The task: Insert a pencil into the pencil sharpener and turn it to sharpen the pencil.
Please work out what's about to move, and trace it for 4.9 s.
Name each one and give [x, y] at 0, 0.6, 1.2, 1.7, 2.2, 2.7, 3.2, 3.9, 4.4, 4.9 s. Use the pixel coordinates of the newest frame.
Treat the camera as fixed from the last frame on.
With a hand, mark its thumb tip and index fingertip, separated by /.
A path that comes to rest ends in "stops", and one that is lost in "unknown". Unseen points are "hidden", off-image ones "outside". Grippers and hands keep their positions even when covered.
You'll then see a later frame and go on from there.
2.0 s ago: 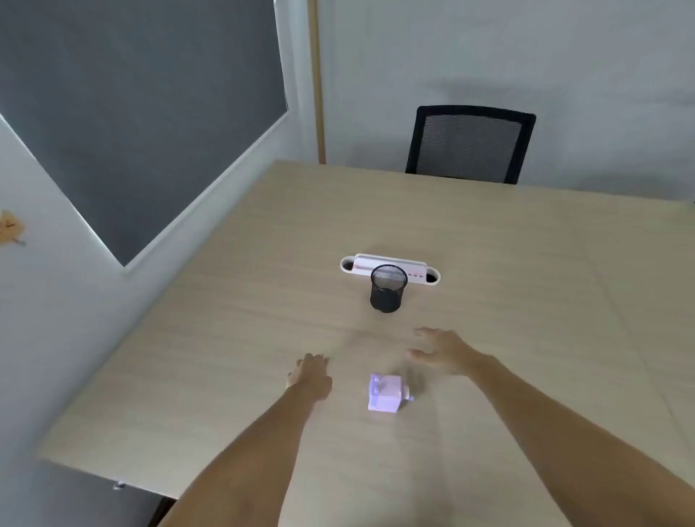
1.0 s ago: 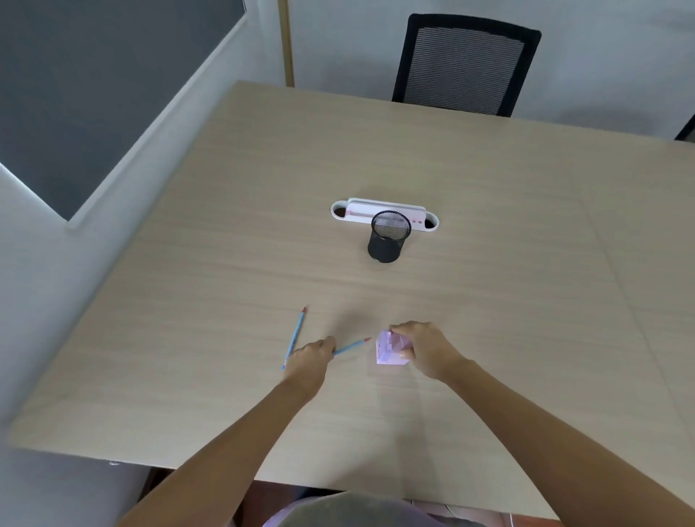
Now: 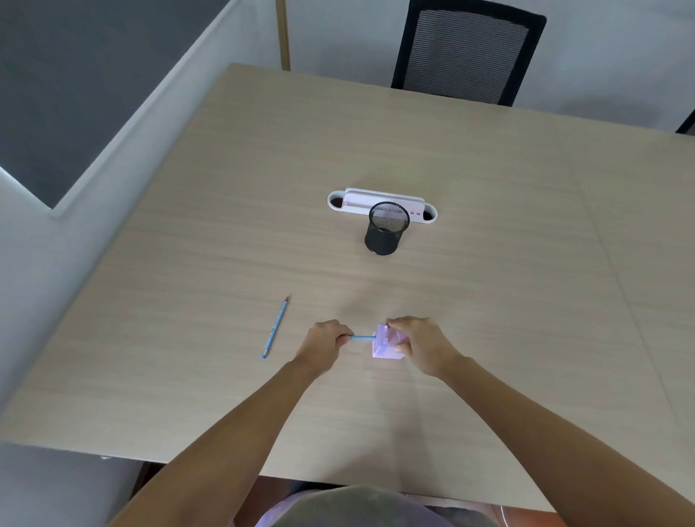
purple hand-crank pencil sharpener: [387, 341] [388, 343] [399, 340] stops
left hand: [343, 334]/[349, 335] [357, 333]/[361, 334] [393, 363]/[388, 327] [386, 375]/[389, 342] [388, 369]/[394, 342] [387, 372]/[393, 343] [386, 371]/[391, 340] [387, 377]/[390, 340] [384, 368]/[394, 336] [388, 377]/[390, 339]
right hand: [407, 344]/[392, 337] [404, 347]/[393, 342] [427, 358]/[414, 355] [423, 359]/[419, 364] [431, 334]/[429, 336] [430, 348]/[429, 356] [421, 370]/[421, 376] [425, 364]/[420, 373] [430, 322]/[429, 324] [420, 366]/[418, 373]

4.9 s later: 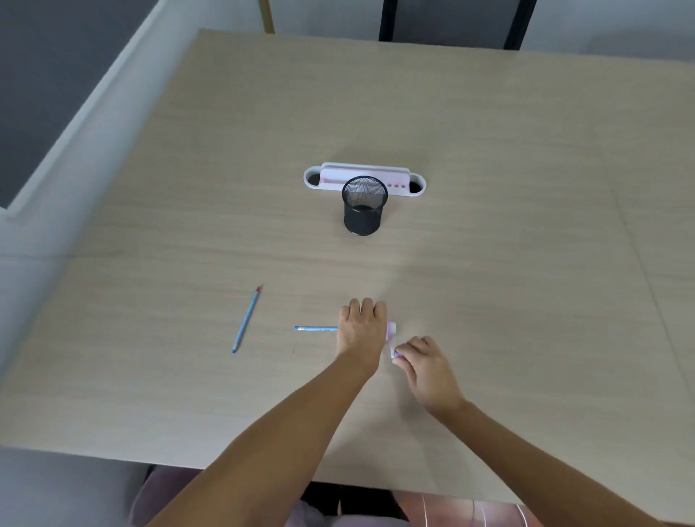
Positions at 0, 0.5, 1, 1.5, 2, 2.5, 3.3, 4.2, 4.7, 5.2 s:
left hand: [366, 368]/[367, 328] [365, 361]/[369, 330] [368, 364]/[368, 328] [370, 362]/[368, 327] [362, 360]/[369, 329] [369, 363]/[372, 325] [367, 362]/[372, 324] [364, 363]/[372, 323] [374, 354]/[376, 325] [370, 360]/[374, 327]
right hand: [398, 357]/[398, 363] [402, 298]/[399, 302] [404, 340]/[397, 336] [399, 297]/[394, 307] [410, 344]/[404, 362] [403, 339]/[395, 342] [405, 341]/[397, 341] [411, 349]/[396, 362] [407, 296]/[401, 307] [412, 338]/[410, 357]

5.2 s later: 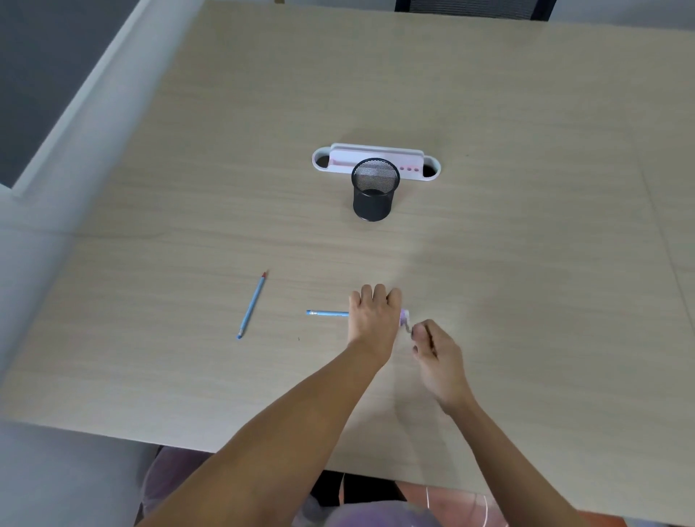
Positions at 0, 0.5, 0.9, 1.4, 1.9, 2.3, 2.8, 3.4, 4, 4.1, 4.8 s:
left hand: [376, 350]/[381, 317] [376, 346]/[382, 313] [381, 344]/[382, 311] [376, 346]/[384, 312] [377, 348]/[383, 313] [377, 339]/[385, 310] [376, 348]/[383, 315] [382, 348]/[386, 314] [381, 343]/[387, 314] [381, 344]/[385, 314] [377, 336]/[387, 308]
right hand: [420, 329]/[417, 349] [415, 326]/[408, 336] [418, 285]/[420, 308] [419, 340]/[414, 356] [411, 295]/[407, 305] [421, 326]/[418, 347] [415, 308]/[408, 316] [409, 284]/[415, 299] [422, 301]/[421, 326] [418, 283]/[419, 303] [440, 306]/[429, 301]

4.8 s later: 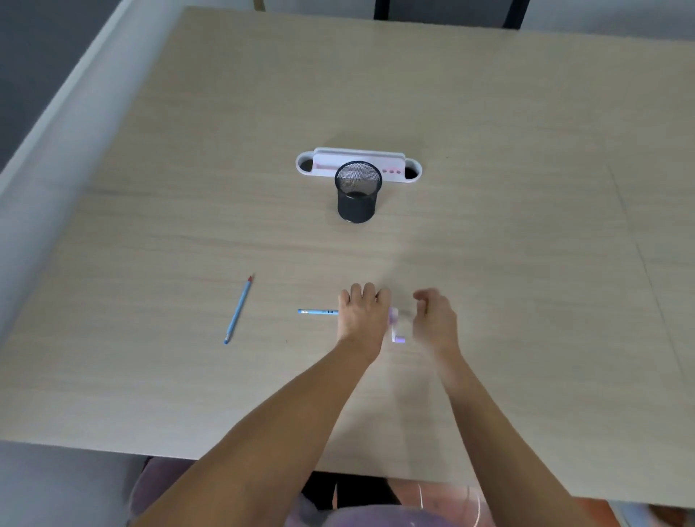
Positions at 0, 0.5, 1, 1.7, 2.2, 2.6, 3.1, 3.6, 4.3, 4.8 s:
left hand: [364, 335]/[373, 307] [365, 339]/[374, 310] [367, 350]/[371, 315] [366, 349]/[371, 313] [369, 343]/[373, 313] [365, 346]/[372, 314] [370, 348]/[372, 313] [371, 334]/[375, 306] [374, 338]/[378, 292] [346, 315]/[346, 315]
right hand: [424, 304]/[414, 299] [409, 323]/[411, 343] [408, 334]/[400, 345] [404, 326]/[400, 336] [398, 283]/[399, 299] [412, 332]/[401, 353] [401, 288]/[398, 307] [410, 309]/[408, 334] [401, 318]/[398, 310] [380, 335]/[381, 303]

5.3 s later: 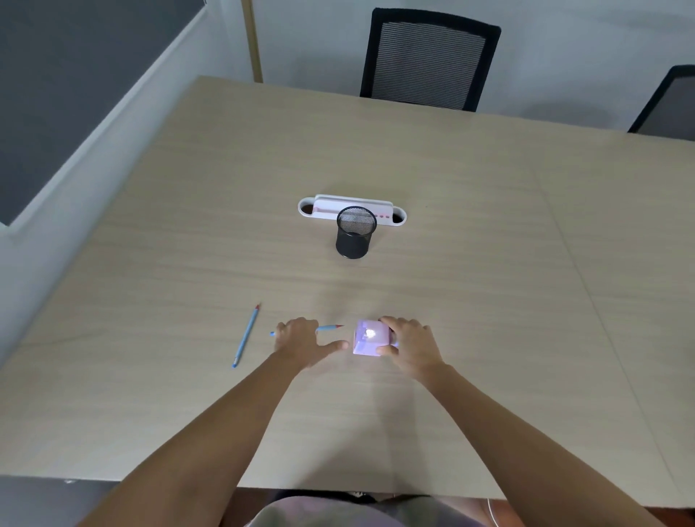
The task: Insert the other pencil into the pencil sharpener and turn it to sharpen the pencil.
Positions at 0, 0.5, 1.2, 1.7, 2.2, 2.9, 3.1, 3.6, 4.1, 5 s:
blue pencil: [307, 329] [270, 320] [270, 333] stops
blue pencil: [247, 336] [247, 336] [242, 328] [323, 337] [343, 333] stops
left hand: [346, 341]/[313, 343] [262, 330]/[270, 331] [244, 327]/[239, 329] [321, 338]/[327, 336] [341, 330]/[347, 338] [365, 353]/[367, 324] [366, 370]/[366, 341] [367, 349]/[372, 322] [368, 354]/[371, 325] [368, 348]/[375, 325]
right hand: [379, 346]/[382, 320] [378, 347]/[382, 322] [377, 346]/[380, 323] [380, 348]/[380, 324] [376, 348]/[380, 323] [399, 349]/[396, 352] [395, 346]/[395, 355] [405, 327]/[398, 323] [403, 364]/[400, 369] [407, 341]/[409, 357]

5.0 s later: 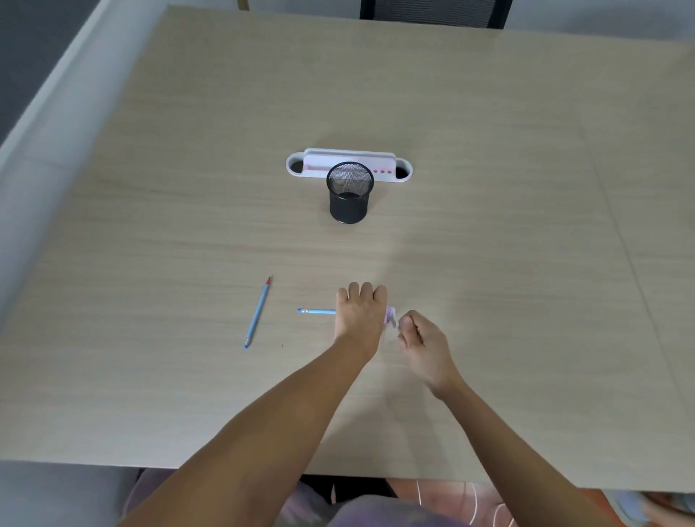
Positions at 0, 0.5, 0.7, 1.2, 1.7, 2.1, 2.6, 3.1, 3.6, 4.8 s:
left hand: [364, 326]/[371, 302] [365, 333]/[371, 304] [368, 318]/[372, 297] [367, 332]/[372, 303] [368, 332]/[372, 305] [368, 328]/[372, 300] [363, 323]/[372, 300] [367, 348]/[370, 314] [368, 338]/[372, 306] [369, 328]/[375, 299]
right hand: [407, 321]/[408, 341] [403, 325]/[403, 352] [407, 301]/[408, 325] [407, 326]/[405, 353] [401, 324]/[399, 335] [403, 286]/[410, 307] [393, 333]/[401, 358] [402, 342]/[402, 353] [395, 289]/[395, 297] [408, 286]/[411, 310]

